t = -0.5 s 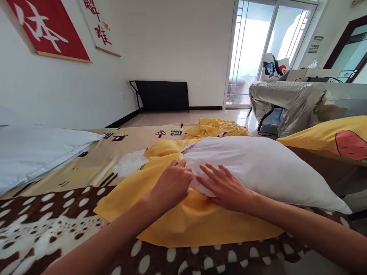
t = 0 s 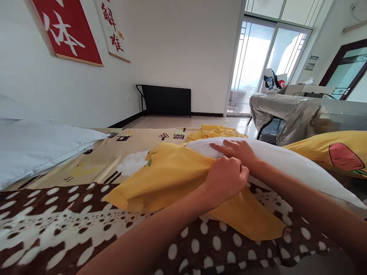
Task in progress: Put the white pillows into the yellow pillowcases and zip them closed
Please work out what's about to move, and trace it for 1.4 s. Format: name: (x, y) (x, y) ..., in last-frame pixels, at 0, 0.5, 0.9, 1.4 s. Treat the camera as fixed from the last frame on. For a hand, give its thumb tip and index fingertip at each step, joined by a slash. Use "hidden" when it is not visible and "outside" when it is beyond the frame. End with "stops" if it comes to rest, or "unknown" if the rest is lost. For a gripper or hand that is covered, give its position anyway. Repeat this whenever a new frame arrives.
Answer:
white pillow: (272, 170) (260, 180) (261, 180) hidden
yellow pillowcase: (175, 182) (166, 198) (171, 198) (161, 178)
left hand: (238, 172)/(236, 179) (230, 201)/(235, 192) (190, 189)/(190, 192) (200, 188)/(196, 195)
right hand: (224, 157)/(213, 149) (221, 191)/(220, 190) (217, 177)/(213, 176) unknown

